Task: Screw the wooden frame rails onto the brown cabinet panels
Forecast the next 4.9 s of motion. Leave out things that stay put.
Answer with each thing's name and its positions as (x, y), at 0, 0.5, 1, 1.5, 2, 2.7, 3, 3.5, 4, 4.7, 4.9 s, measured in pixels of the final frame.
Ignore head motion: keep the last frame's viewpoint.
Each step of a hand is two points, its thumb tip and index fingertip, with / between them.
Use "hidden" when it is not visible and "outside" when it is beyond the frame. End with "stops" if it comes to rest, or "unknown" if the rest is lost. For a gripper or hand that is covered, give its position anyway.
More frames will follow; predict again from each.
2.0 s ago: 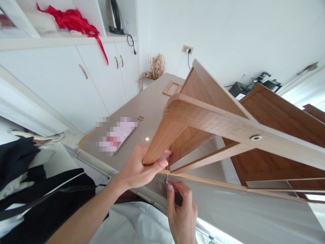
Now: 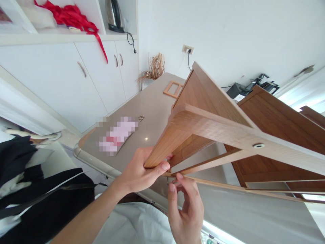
small L-shaped metal hex key: (170, 182) (170, 187) (166, 183) (167, 185) (171, 183) (169, 187) (167, 186) (166, 187) (172, 188) (169, 188) (168, 186)
left hand: (172, 161)/(170, 159) (172, 164)/(170, 161) (171, 163)/(171, 160) (172, 165)/(170, 164) (174, 166)/(169, 168) (173, 165)/(162, 174) (171, 165)/(169, 166) (171, 166)/(169, 166) (171, 167)/(164, 173) (172, 165)/(170, 162) (172, 165)/(171, 162)
right hand: (174, 188)/(173, 178) (179, 191)/(177, 190) (167, 190)/(164, 190) (157, 190)/(156, 184) (173, 189)/(173, 182) (173, 193)/(173, 189) (167, 192)/(169, 188) (164, 188)/(173, 189) (177, 191)/(187, 184) (176, 190)/(190, 178) (171, 189)/(185, 179)

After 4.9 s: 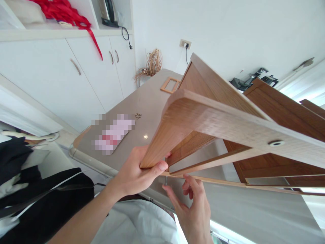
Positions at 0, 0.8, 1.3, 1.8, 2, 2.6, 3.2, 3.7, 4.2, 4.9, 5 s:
left hand: (169, 162)/(169, 158) (171, 164)/(165, 169) (171, 163)/(169, 160) (171, 162)/(169, 157) (171, 162)/(169, 157) (170, 162)/(166, 166) (171, 164)/(162, 172) (168, 166)/(158, 170) (170, 166)/(161, 172) (169, 165)/(158, 171) (170, 165)/(158, 170)
right hand: (169, 186)/(184, 175) (163, 183)/(181, 179) (182, 187)/(202, 180) (178, 186)/(192, 178) (175, 187)/(188, 183) (159, 186)/(174, 192) (177, 185)/(191, 195) (167, 187)/(182, 191) (171, 187)/(191, 195) (166, 187)/(183, 192) (167, 187)/(181, 193)

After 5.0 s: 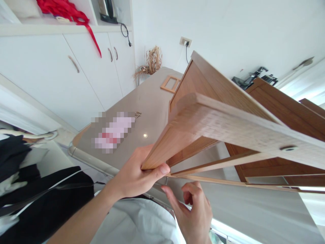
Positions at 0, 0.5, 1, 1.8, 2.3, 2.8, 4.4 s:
small L-shaped metal hex key: (167, 182) (167, 181) (166, 179) (171, 183) (166, 174) (165, 166) (165, 164)
left hand: (171, 165)/(159, 170) (172, 165)/(161, 170) (173, 164)/(162, 169) (172, 163)/(162, 167) (162, 154)/(161, 155) (160, 146)/(159, 148) unknown
right hand: (167, 187)/(181, 193) (169, 191)/(165, 186) (163, 186)/(164, 181) (178, 185)/(177, 183) (174, 178)/(169, 174) (171, 172)/(167, 168) (172, 170)/(167, 164)

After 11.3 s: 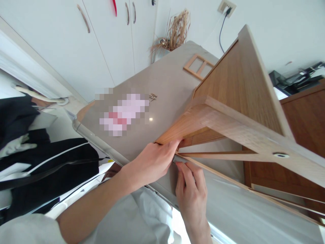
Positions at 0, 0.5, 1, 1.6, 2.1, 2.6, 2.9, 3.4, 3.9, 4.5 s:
left hand: (169, 153)/(178, 146) (169, 154)/(178, 146) (170, 154)/(180, 143) (169, 153)/(181, 142) (168, 154)/(180, 143) (168, 153)/(180, 144) (168, 153)/(180, 141) (169, 154)/(181, 141) (167, 155)/(180, 143) (168, 150)/(179, 139)

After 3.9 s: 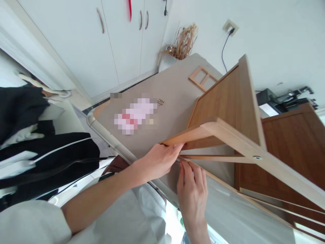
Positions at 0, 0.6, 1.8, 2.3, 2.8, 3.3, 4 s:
small L-shaped metal hex key: (179, 160) (175, 158) (172, 156) (172, 156) (175, 157) stops
left hand: (169, 156)/(182, 146) (170, 151)/(182, 142) (165, 151)/(171, 148) (167, 151)/(176, 144) stops
right hand: (182, 168)/(180, 161) (181, 165)/(176, 161) (176, 164)/(170, 161) (175, 165)/(170, 160) (179, 166)/(173, 160) stops

